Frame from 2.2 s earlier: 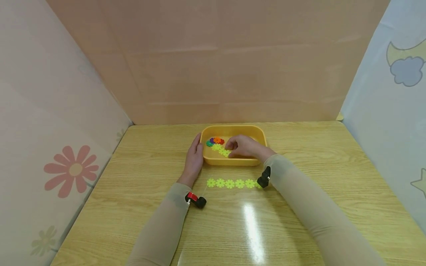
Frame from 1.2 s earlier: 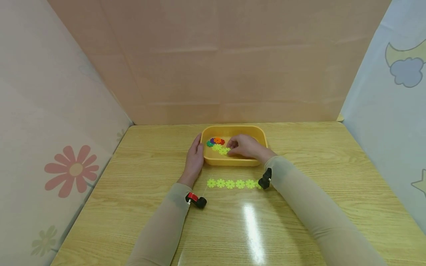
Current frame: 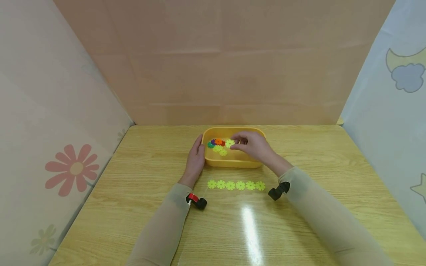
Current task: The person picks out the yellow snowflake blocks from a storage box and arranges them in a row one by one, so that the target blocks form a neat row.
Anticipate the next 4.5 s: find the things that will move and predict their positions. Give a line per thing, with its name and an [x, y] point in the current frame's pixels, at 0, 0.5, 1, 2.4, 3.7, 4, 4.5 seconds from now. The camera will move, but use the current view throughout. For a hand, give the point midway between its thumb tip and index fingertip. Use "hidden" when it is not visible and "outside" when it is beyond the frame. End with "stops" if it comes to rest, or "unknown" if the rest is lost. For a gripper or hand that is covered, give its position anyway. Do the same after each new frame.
yellow snowflake block: [230, 143] [242, 150] [257, 162] [272, 184] stops
right hand: [234, 145] [247, 154] [263, 165] [277, 186] [278, 186] [278, 174] [254, 154]

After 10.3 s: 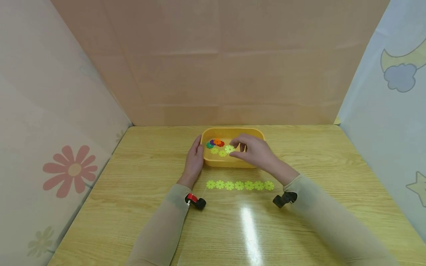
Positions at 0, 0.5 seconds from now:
yellow snowflake block: [230, 149] [248, 157]
right hand: [234, 152] [253, 161]

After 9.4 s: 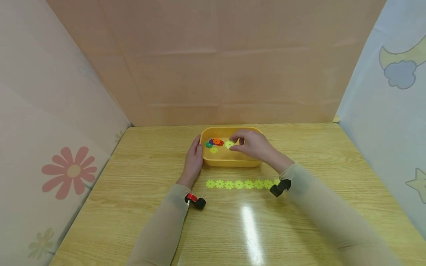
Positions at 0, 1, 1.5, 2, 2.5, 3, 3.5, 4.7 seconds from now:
yellow snowflake block: [230, 144] [263, 154] [279, 163] [288, 173] [289, 179] [289, 182] stops
right hand: [233, 147] [269, 157] [285, 166] [294, 177] [294, 182] [295, 186] [295, 182] [247, 148]

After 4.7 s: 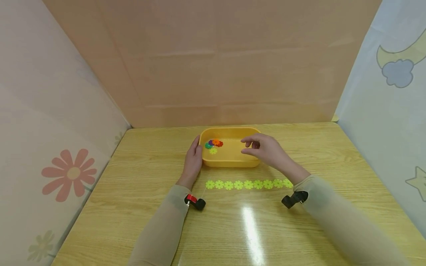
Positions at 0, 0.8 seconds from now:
right hand: [245, 148] [225, 146]

